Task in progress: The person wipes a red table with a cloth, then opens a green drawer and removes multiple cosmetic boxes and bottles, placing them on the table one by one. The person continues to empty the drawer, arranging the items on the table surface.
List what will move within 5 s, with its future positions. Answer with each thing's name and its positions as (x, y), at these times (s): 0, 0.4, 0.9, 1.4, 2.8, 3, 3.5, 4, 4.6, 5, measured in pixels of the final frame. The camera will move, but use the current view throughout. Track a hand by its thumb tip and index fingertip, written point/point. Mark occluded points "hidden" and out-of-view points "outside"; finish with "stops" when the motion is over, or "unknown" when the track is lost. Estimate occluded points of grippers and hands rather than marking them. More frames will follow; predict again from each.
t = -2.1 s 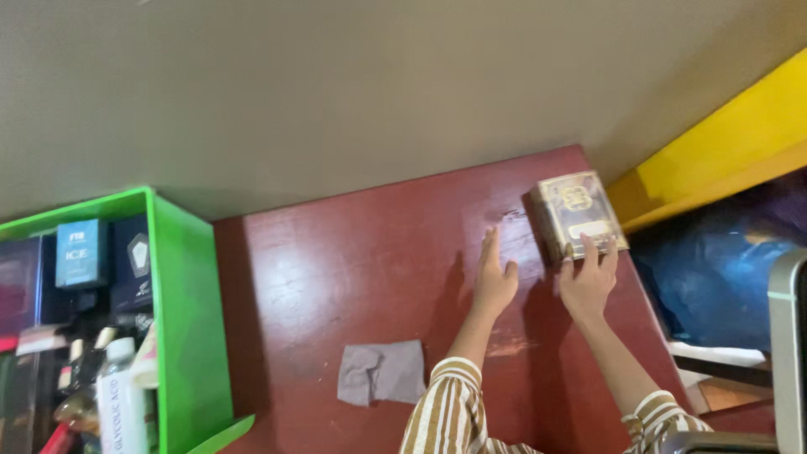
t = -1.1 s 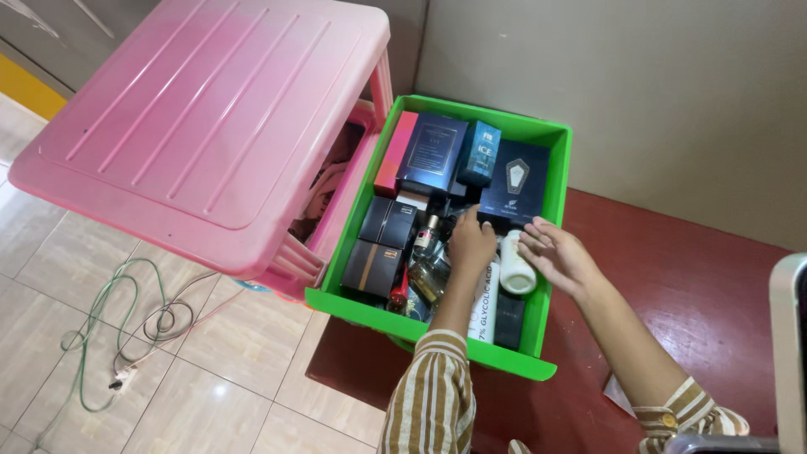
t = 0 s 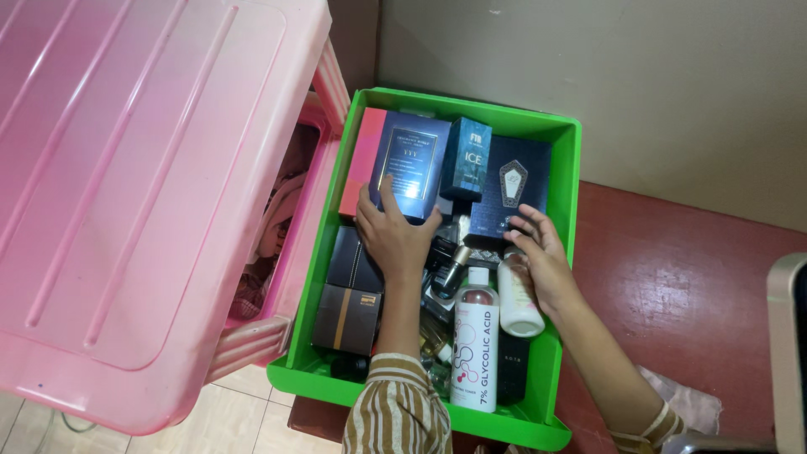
glossy blue box with gold frame: (410, 165) (536, 186) (752, 252) outside outside stops
left hand: (437, 206)/(383, 175) (560, 254)/(499, 205) (724, 337)/(730, 276) (789, 390)/outside outside (788, 317)/outside (753, 276)/(805, 234) (428, 218)/(408, 178) (425, 232)/(375, 176) (425, 231)/(380, 169)
right hand: (514, 234)/(520, 208) (596, 232)/(570, 196) (759, 282)/(757, 253) outside outside outside (790, 303)/outside (543, 246)/(553, 219) (507, 239)/(516, 208) (506, 243)/(513, 211)

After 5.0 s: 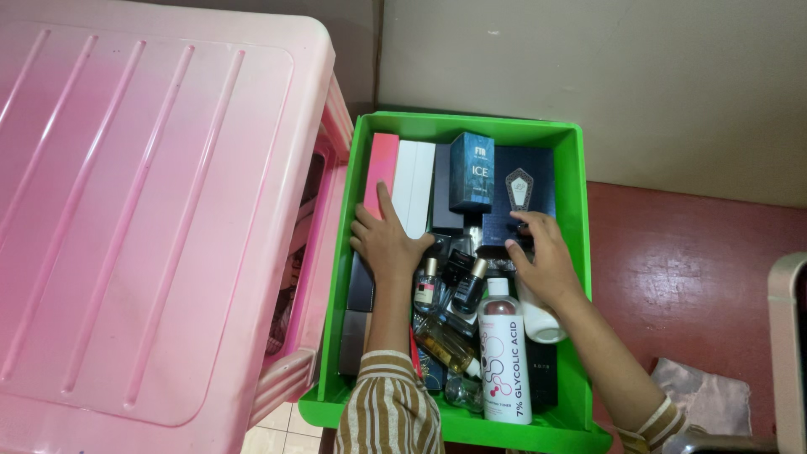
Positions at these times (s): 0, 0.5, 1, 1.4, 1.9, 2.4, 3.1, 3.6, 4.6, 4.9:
pink and orange box: (381, 170) (382, 178) (381, 169) (538, 188) (781, 224) (789, 260) (798, 243) stops
left hand: (427, 240)/(377, 185) (393, 218)/(367, 187) (362, 212)/(340, 195) (483, 224)/(466, 205) (747, 259)/(721, 230) (750, 298)/(738, 267) (783, 305)/(744, 265) outside (437, 258)/(398, 212) (423, 255)/(380, 213)
right hand: (508, 245)/(512, 213) (510, 246)/(512, 218) (516, 240)/(516, 220) (593, 232)/(571, 209) outside/(804, 257) outside outside outside (517, 255)/(526, 229) (525, 262)/(530, 235)

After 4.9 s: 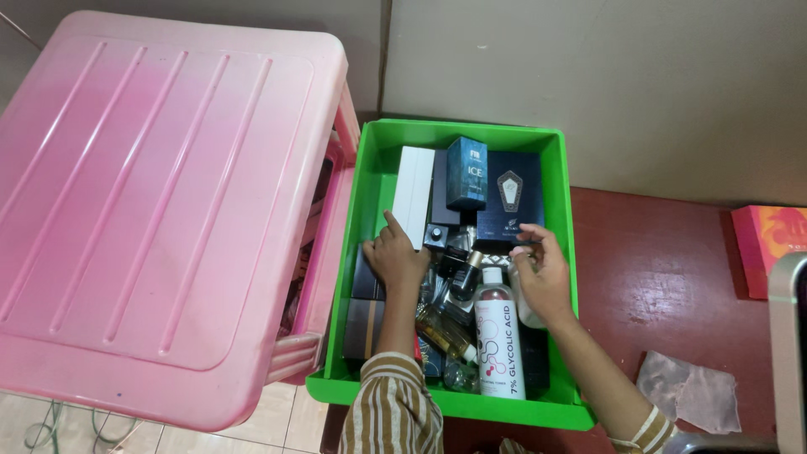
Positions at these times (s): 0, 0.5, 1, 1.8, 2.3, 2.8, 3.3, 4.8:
white box with blue gem design: (412, 195) (407, 184) (403, 168) (511, 237) (606, 228) (767, 276) outside outside
left hand: (423, 252)/(383, 212) (422, 236)/(381, 206) (422, 230)/(370, 203) (550, 329)/(559, 318) (565, 261)/(518, 234) (750, 319)/(695, 286) outside (806, 288)/(782, 253)
right hand: (518, 253)/(522, 228) (512, 256)/(516, 232) (514, 255)/(518, 235) (545, 255)/(520, 246) (676, 277)/(698, 236) outside outside outside

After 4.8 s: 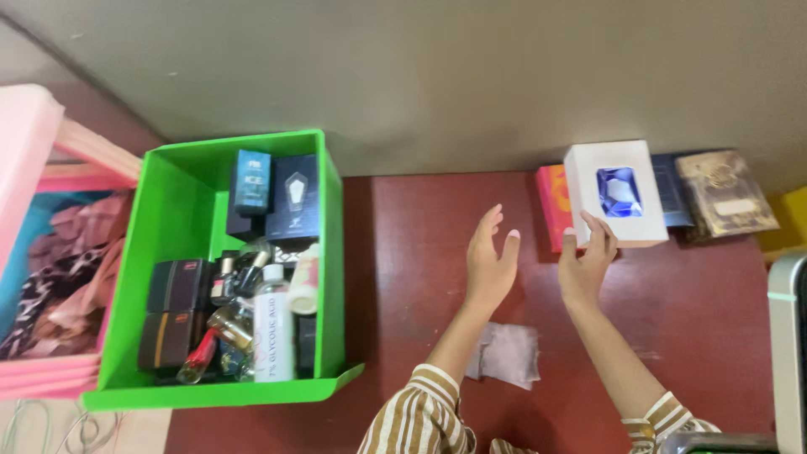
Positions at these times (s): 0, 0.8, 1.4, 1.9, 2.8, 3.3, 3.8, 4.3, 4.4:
white box with blue gem design: (615, 193) (590, 182) (590, 182) (590, 182) (590, 182) (590, 182) (590, 182) (605, 189) (601, 190)
dark navy Theoreme box: (241, 219) (241, 219) (257, 200) (189, 185) (465, 247) (585, 255) (658, 233) (701, 193) (687, 186)
left hand: (514, 234)/(498, 205) (254, 246)/(225, 228) (279, 231)/(251, 224) (202, 219)/(177, 209) (436, 258)/(399, 221) (601, 263)/(579, 235) (641, 237)/(608, 209) (616, 214)/(543, 202) (604, 223)/(541, 200)
right hand: (567, 233)/(583, 213) (293, 245)/(288, 225) (301, 256)/(297, 234) (299, 254)/(295, 235) (496, 255)/(482, 251) (610, 274)/(610, 242) (689, 263)/(706, 239) (749, 217)/(750, 210) (730, 209)/(731, 202)

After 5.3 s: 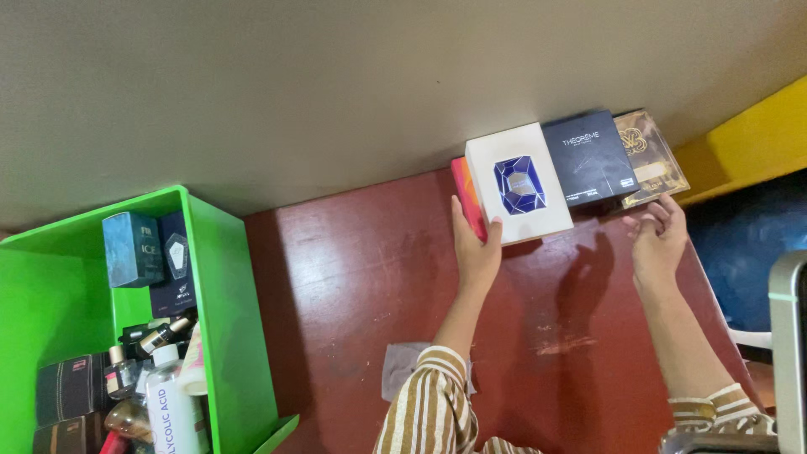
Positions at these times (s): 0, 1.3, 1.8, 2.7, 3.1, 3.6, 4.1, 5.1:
navy Afnan box with silver emblem: (174, 264) (174, 264) (188, 256) (118, 270) (94, 286) (159, 275) (476, 225) (676, 169)
left hand: (497, 218)/(453, 195) (157, 279)/(170, 276) (211, 277)/(204, 273) (158, 283)/(163, 281) (117, 313)/(122, 290) (181, 323)/(162, 287) (466, 282)/(436, 241) (530, 254)/(495, 216)
right hand: (645, 214)/(660, 192) (195, 300)/(221, 262) (201, 306)/(220, 261) (164, 306)/(159, 279) (171, 297)/(193, 258) (259, 295)/(271, 255) (542, 259)/(538, 239) (737, 187)/(727, 184)

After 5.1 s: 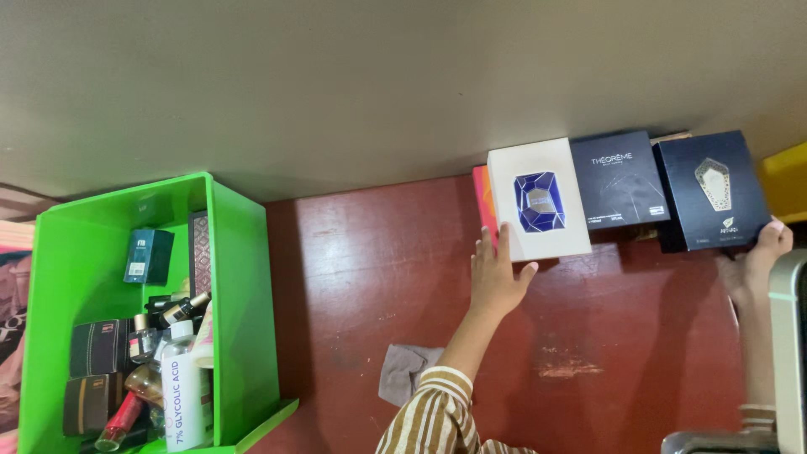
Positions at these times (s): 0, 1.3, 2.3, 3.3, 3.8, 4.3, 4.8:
navy Afnan box with silver emblem: (711, 190) (591, 211) hidden hidden hidden hidden hidden
small dark bottle with metallic cap: (180, 310) (180, 310) hidden (187, 269) (183, 269) (162, 274) (137, 279)
left hand: (534, 268)/(502, 224) (358, 314)/(341, 272) (221, 280)/(214, 267) (200, 286)/(189, 265) (195, 274)/(186, 266) (149, 275)/(137, 256) (157, 333)/(132, 300)
right hand: (781, 217)/(771, 212) (449, 223)/(484, 179) (196, 298)/(196, 276) (183, 314)/(193, 299) (192, 313)/(200, 298) (188, 315)/(198, 301) (182, 311)/(191, 297)

